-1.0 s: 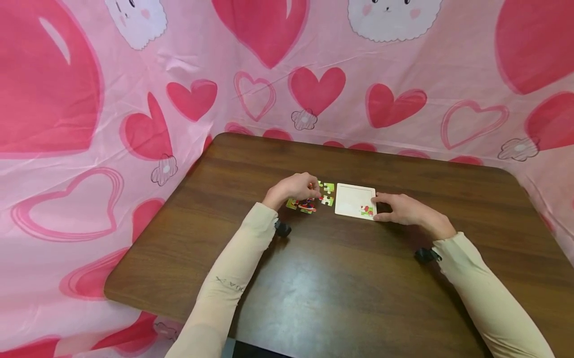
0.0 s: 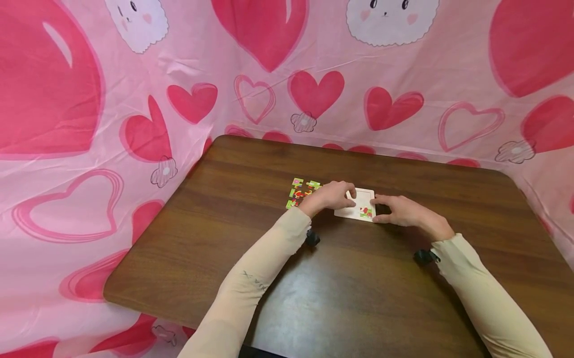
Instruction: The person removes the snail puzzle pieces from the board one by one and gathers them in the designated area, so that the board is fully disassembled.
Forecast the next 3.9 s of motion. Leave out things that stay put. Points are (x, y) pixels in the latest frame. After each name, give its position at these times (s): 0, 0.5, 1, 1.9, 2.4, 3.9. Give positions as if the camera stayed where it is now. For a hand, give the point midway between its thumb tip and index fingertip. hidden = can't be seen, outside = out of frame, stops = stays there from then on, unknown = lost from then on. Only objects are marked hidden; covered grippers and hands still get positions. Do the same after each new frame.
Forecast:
green and red snail puzzle corner piece: (366, 213) (366, 213) (369, 212) (363, 206) (349, 201) hidden
left hand: (356, 202) (367, 207) (368, 212) (367, 201) (354, 196) unknown

